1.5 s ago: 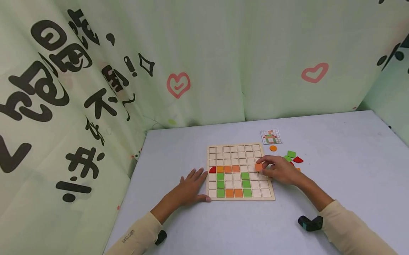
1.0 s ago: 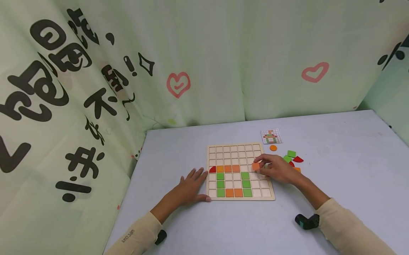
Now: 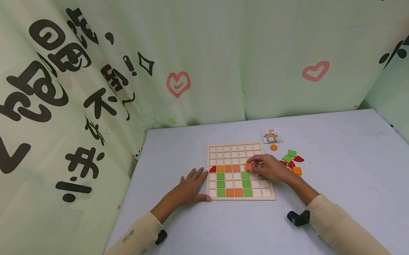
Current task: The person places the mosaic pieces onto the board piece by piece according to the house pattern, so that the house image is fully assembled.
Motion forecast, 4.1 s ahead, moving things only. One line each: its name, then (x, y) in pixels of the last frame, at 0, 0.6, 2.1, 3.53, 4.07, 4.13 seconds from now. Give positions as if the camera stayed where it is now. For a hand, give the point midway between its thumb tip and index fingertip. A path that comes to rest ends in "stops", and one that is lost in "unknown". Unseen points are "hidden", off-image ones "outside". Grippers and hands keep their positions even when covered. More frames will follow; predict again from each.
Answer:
right hand: (253, 166) (249, 167) (286, 156) (301, 159) stops

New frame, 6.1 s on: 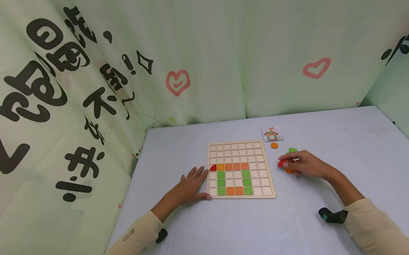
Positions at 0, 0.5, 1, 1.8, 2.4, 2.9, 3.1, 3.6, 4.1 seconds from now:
red quarter-circle tile: (281, 164) (269, 161) (258, 163) (254, 166) stops
right hand: (285, 163) (273, 161) (261, 164) (259, 166) (258, 166) (258, 166) (258, 166) (264, 163) (282, 155)

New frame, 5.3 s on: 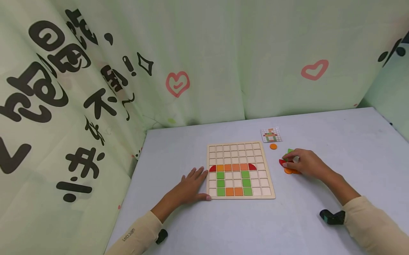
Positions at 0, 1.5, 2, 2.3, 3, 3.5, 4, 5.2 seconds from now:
red quarter-circle tile: (282, 162) (272, 164) (261, 163) (255, 163) (239, 163) (227, 161) (221, 161) (220, 161)
right hand: (287, 162) (273, 166) (262, 165) (258, 163) (243, 162) (232, 160) (225, 160) (228, 160)

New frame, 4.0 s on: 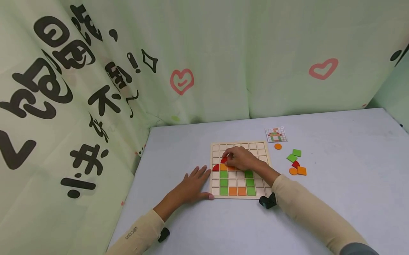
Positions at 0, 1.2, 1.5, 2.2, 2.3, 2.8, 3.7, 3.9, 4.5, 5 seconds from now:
green square tile: (297, 152) (297, 152) (297, 152) (297, 152) (297, 151) (298, 152) (289, 152) (285, 152) (273, 154) (262, 154)
right hand: (229, 160) (232, 160) (247, 157) (299, 151) (299, 152) (298, 152) (290, 151) (286, 152) (277, 154) (267, 155)

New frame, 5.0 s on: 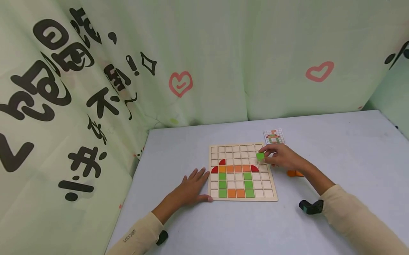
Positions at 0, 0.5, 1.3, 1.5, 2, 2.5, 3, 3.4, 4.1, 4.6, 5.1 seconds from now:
green square tile: (260, 156) (246, 159) (231, 162) stops
right hand: (265, 157) (251, 159) (236, 161) (235, 161) (235, 161) (235, 161) (241, 159) (264, 155) (290, 158) stops

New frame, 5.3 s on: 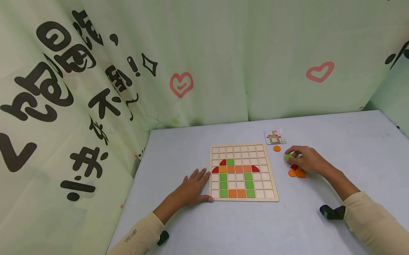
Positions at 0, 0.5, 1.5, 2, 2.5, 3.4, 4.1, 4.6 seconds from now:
green square tile: (288, 157) (284, 154) (268, 156) (254, 157) (243, 161) (238, 162) stops
right hand: (289, 157) (286, 155) (271, 156) (259, 157) (248, 160) (243, 160) (251, 159) (285, 158)

